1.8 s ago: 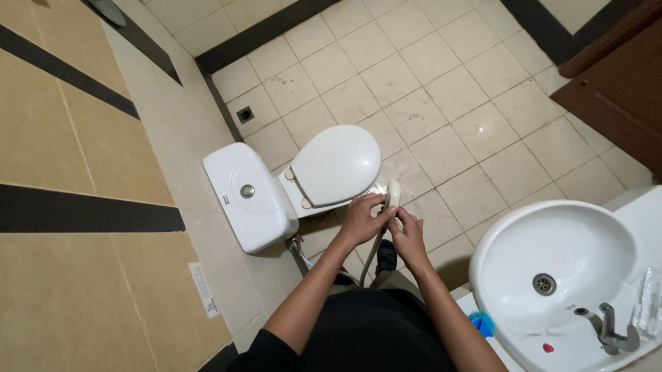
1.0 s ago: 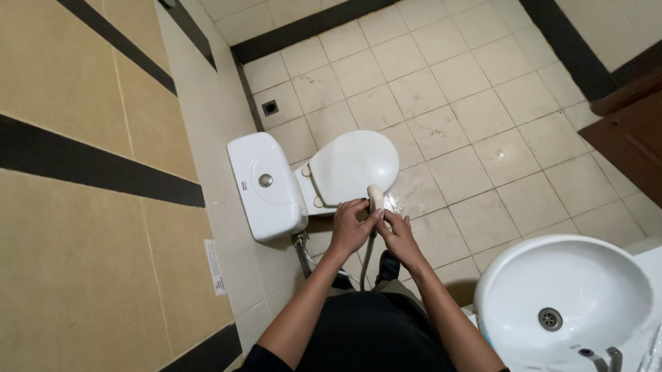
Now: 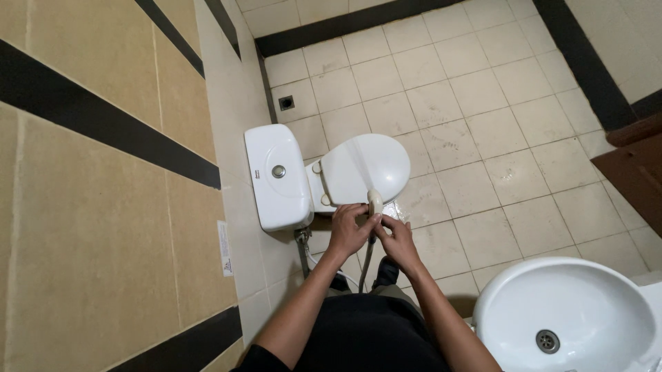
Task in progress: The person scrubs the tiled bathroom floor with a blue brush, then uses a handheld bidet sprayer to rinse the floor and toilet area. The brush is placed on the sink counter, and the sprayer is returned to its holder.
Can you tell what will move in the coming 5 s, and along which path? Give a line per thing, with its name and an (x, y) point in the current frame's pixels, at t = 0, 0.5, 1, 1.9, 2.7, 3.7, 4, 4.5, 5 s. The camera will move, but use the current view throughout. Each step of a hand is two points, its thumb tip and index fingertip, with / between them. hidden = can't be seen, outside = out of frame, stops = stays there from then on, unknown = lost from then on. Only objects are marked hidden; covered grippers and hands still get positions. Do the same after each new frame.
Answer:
white handheld bidet sprayer with hose: (376, 205) (378, 206) (379, 207) (389, 216) (426, 237) (443, 243) (443, 255) (442, 263) (444, 269)
left hand: (379, 215)/(371, 209) (380, 217)/(372, 211) (382, 219)/(375, 213) (392, 229)/(383, 219) (426, 250)/(420, 240) (442, 255)/(436, 244) (443, 266)/(437, 254) (441, 274)/(437, 263) (443, 279)/(439, 268)
right hand: (374, 220)/(372, 217) (375, 222)/(375, 219) (376, 226)/(375, 221) (384, 234)/(382, 229) (415, 254)/(415, 248) (433, 259)/(433, 254) (434, 267)/(432, 262) (431, 277)/(429, 272) (434, 281)/(432, 277)

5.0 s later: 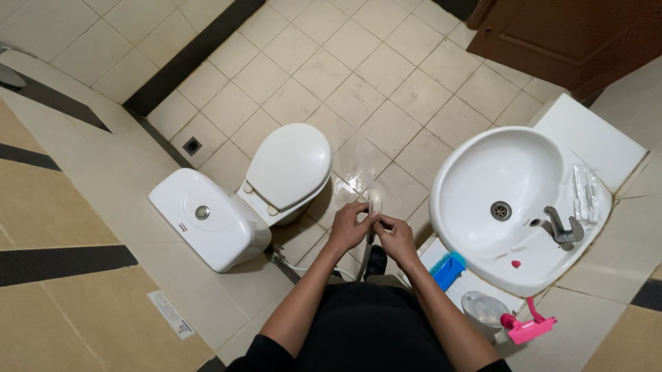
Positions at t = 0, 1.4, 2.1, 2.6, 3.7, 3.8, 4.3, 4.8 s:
white handheld bidet sprayer with hose: (375, 205) (382, 209) (377, 208) (355, 200) (329, 200) (337, 199) (381, 204) (376, 201)
left hand: (377, 213)/(372, 206) (382, 217)/(378, 211) (379, 217)/(373, 209) (358, 210)/(353, 203) (333, 210)/(325, 204) (339, 209)/(332, 202) (381, 215)/(376, 208) (376, 214)/(371, 207)
right hand: (373, 219)/(372, 217) (378, 224)/(377, 223) (373, 222)/(372, 219) (355, 215)/(355, 211) (329, 220)/(327, 213) (336, 217)/(334, 210) (375, 219)/(373, 215) (370, 217)/(370, 212)

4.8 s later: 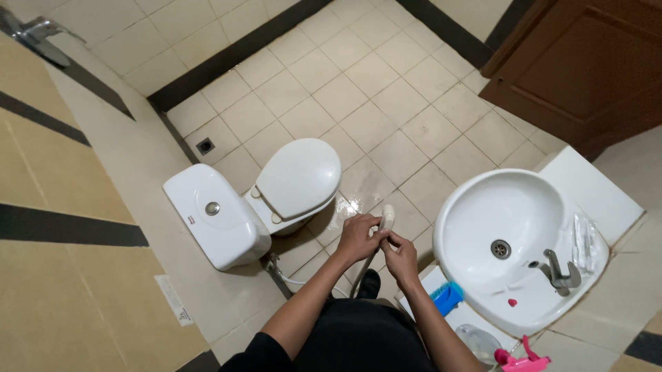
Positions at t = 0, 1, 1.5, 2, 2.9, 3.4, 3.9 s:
white handheld bidet sprayer with hose: (388, 220) (340, 212) (344, 214) (387, 219) (394, 220) (379, 214) (360, 212)
left hand: (388, 232)/(383, 225) (344, 222)/(337, 218) (348, 225)/(340, 220) (388, 231)/(383, 224) (394, 233)/(389, 224) (381, 228)/(374, 219) (365, 225)/(355, 218)
right hand: (381, 235)/(380, 231) (342, 230)/(339, 226) (345, 233)/(342, 229) (380, 235)/(377, 230) (387, 238)/(388, 231) (376, 234)/(374, 228) (362, 231)/(360, 227)

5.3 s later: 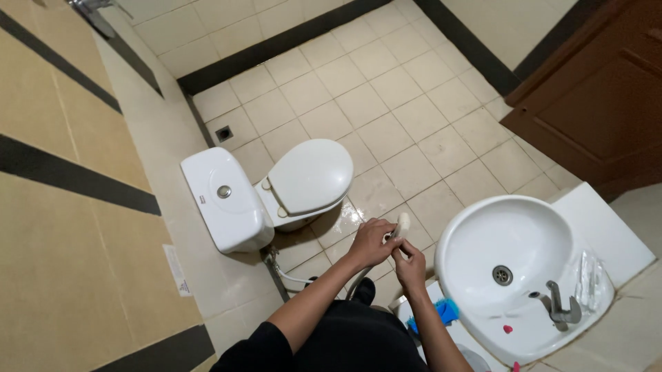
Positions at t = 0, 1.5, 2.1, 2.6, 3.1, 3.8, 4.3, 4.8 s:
white handheld bidet sprayer with hose: (402, 228) (368, 212) (376, 211) (405, 227) (412, 232) (378, 212) (365, 212) (386, 216)
left hand: (400, 240)/(397, 230) (371, 224)/(363, 217) (378, 224)/(370, 219) (403, 242)/(399, 232) (409, 246)/(405, 235) (380, 225)/(375, 217) (369, 223)/(358, 220) (388, 229)/(381, 222)
right hand: (393, 243)/(391, 237) (367, 232)/(364, 228) (373, 233)/(368, 227) (394, 245)/(391, 238) (401, 247)/(399, 242) (375, 230)/(370, 227) (364, 229)/(360, 229) (381, 235)/(377, 232)

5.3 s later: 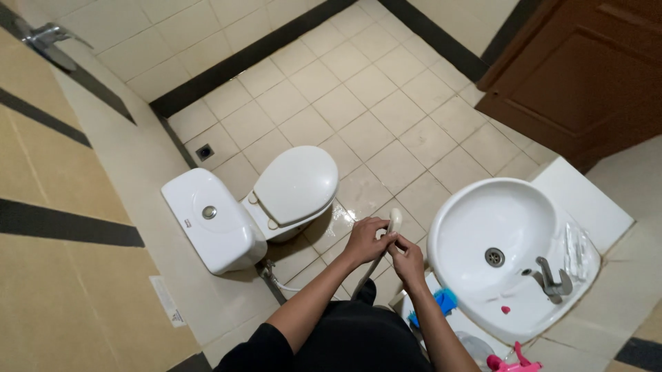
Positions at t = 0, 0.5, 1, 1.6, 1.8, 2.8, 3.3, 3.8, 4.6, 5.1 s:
white handheld bidet sprayer with hose: (395, 223) (383, 213) (341, 200) (313, 197) (331, 190) (377, 184) (313, 190) (294, 196) (396, 175) (351, 182)
left hand: (395, 235)/(390, 227) (384, 223)/(379, 215) (343, 210)/(338, 204) (318, 206)/(313, 204) (335, 199)/(329, 195) (378, 195)/(374, 187) (318, 197)/(314, 193) (300, 205)/(295, 204) (399, 186)/(393, 180) (354, 191)/(349, 188)
right hand: (388, 239)/(387, 235) (378, 228)/(376, 223) (339, 215)/(338, 211) (316, 214)/(313, 210) (332, 208)/(329, 204) (372, 200)/(369, 195) (315, 204)/(312, 205) (298, 213)/(296, 212) (390, 192)/(386, 190) (351, 200)/(347, 202)

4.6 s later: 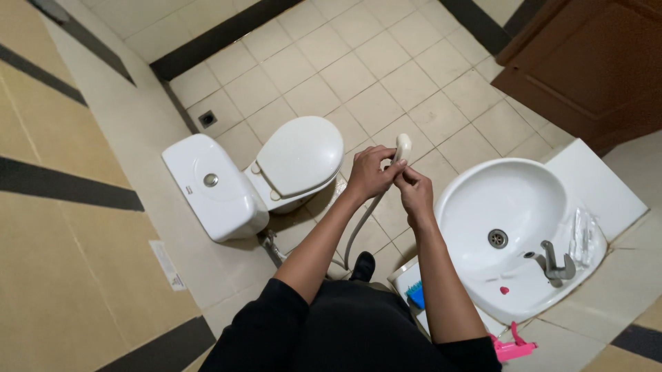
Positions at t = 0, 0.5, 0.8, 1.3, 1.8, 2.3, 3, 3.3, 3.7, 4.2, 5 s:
white handheld bidet sprayer with hose: (402, 151) (354, 156) (314, 165) (313, 170) (387, 184) (403, 206) (346, 180) (315, 177) (338, 178) (409, 202) (370, 188)
left hand: (404, 163)/(398, 155) (357, 166)/(352, 162) (320, 173)/(314, 171) (320, 177)/(312, 176) (388, 192)/(382, 188) (405, 213)/(398, 210) (351, 187)/(345, 187) (320, 184)/(314, 184) (341, 186)/(335, 182) (409, 208)/(403, 207) (373, 196)/(368, 192)
right hand: (395, 169)/(391, 166) (353, 175)/(349, 176) (318, 180)/(314, 181) (317, 186)/(312, 186) (381, 199)/(377, 197) (396, 220)/(391, 224) (347, 196)/(343, 198) (318, 191)/(315, 194) (338, 193)/(334, 194) (399, 214)/(395, 214) (367, 203)/(364, 208)

